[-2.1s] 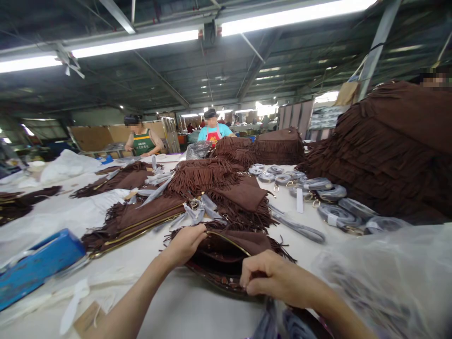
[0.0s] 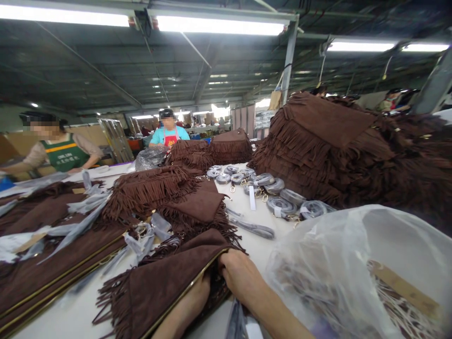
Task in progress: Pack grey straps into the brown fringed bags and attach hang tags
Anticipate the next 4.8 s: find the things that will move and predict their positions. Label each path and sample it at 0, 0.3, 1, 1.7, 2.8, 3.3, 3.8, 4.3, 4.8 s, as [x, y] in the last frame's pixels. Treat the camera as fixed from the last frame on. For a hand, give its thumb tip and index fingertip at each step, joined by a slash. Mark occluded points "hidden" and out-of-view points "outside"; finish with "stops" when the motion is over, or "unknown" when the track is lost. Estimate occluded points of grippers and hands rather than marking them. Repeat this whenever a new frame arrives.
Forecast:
brown fringed bag: [169, 287] [169, 287] [164, 283] [163, 285] [158, 284] [157, 278] [156, 272] [153, 283] [156, 284]
left hand: [204, 267]/[208, 259] [206, 267]/[209, 261] [202, 265]/[205, 258] [212, 267]/[207, 273] [212, 267]/[209, 270] unknown
right hand: [228, 268]/[216, 268] [227, 266]/[218, 261] [218, 262]/[213, 272] [211, 252]/[205, 252] [213, 250]/[209, 248] unknown

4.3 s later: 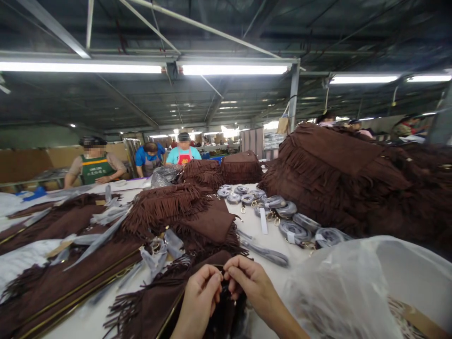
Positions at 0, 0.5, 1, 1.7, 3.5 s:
brown fringed bag: [173, 297] [174, 298] [172, 300] [174, 302] [204, 312]
left hand: [224, 273]/[222, 286] [223, 274]/[223, 288] [219, 279]/[218, 295] [222, 278]/[220, 294] [176, 317]/[187, 325]
right hand: [226, 267]/[225, 274] [224, 272]/[222, 278] [224, 276]/[220, 289] [223, 275]/[222, 283] outside

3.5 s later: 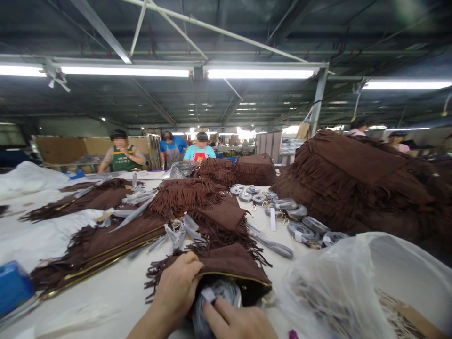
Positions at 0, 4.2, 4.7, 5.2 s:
stack of brown fringed bags: hidden [107, 241] [112, 240] [190, 253]
left hand: [199, 268]/[206, 277] [133, 251]/[143, 232] [138, 243]/[149, 232] [196, 282]/[204, 267]

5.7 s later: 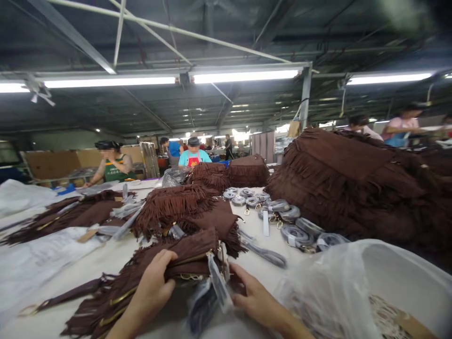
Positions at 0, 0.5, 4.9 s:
stack of brown fringed bags: [159, 278] [162, 254] [171, 276]
brown paper hang tag: [413, 326] [413, 326] outside
left hand: [167, 280]/[178, 265] [155, 250]/[161, 239] unknown
right hand: [238, 300]/[222, 264] [229, 313]/[216, 295] [432, 310]/[419, 320]

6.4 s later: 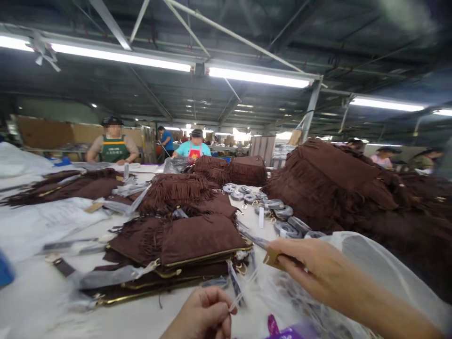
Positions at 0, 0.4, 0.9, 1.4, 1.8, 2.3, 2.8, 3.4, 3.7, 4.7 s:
brown paper hang tag: [274, 258] [237, 270] [194, 283] [192, 288] [192, 289] [191, 285] [187, 286] hidden hidden [175, 289]
plastic-wrapped wrist strap with gold clasp: [109, 277] [109, 277] [92, 280] [96, 284] [98, 284] [98, 280] [95, 281] [148, 282] [154, 291] [148, 288]
left hand: [235, 306]/[232, 309] [204, 302]/[208, 294] [155, 270]/[160, 263] [147, 276]/[154, 272] [149, 274]/[157, 273] [148, 269]/[151, 269] [145, 271]/[151, 267] [150, 267]/[153, 271] [150, 285]/[159, 282] [151, 253]/[149, 263]

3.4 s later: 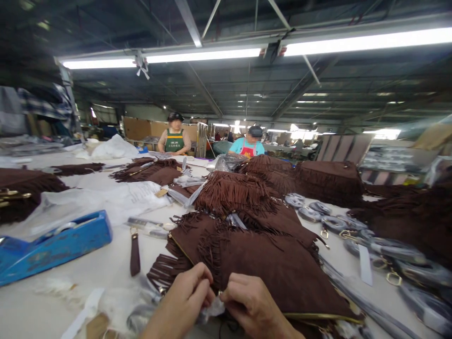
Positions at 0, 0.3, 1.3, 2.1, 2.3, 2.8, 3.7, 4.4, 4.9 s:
brown paper hang tag: hidden hidden [236, 327] [234, 326] [238, 319] [236, 271] [179, 245] [194, 275] [194, 275]
plastic-wrapped wrist strap with gold clasp: [210, 309] [214, 320] [211, 319] [211, 321] [209, 322] [207, 318] [203, 324] [203, 324] outside
left hand: [211, 288]/[214, 294] [210, 309]/[219, 308] [214, 271]/[211, 282] [222, 279]/[216, 292] [218, 274]/[213, 284] [208, 267]/[205, 275] [178, 250]/[174, 242] [106, 310]/[122, 294] [98, 305]/[117, 291]
right hand: [227, 298]/[226, 314] [230, 307]/[226, 319] [218, 283]/[215, 291] [225, 274]/[228, 287] [226, 283]/[225, 278] [240, 277]/[231, 254] [234, 272]/[232, 279] [232, 286]/[230, 293] [204, 324]/[201, 338]

